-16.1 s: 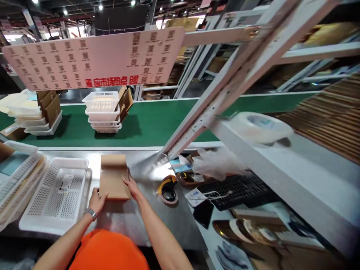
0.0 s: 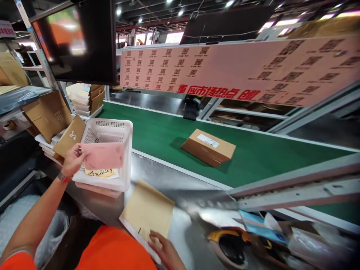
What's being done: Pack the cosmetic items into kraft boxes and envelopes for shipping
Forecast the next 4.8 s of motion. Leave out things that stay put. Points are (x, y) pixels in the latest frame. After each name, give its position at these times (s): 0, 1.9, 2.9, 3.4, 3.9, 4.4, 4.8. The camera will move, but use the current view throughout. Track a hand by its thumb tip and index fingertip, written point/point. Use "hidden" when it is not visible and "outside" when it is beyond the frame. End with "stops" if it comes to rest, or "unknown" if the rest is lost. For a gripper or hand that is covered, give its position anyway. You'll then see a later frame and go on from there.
pink and white cosmetic sachet: (102, 156) (102, 162) (106, 164) (109, 165) (113, 164) (119, 163) (154, 218)
white rounded cosmetic pouch: hidden (195, 240) hidden hidden (155, 217) (157, 218) hidden
left hand: (91, 152)/(87, 150) (133, 228)/(132, 228) (96, 171)/(97, 170) (103, 161)/(101, 153) unknown
right hand: (150, 239)/(152, 234) (203, 249)/(202, 249) unknown

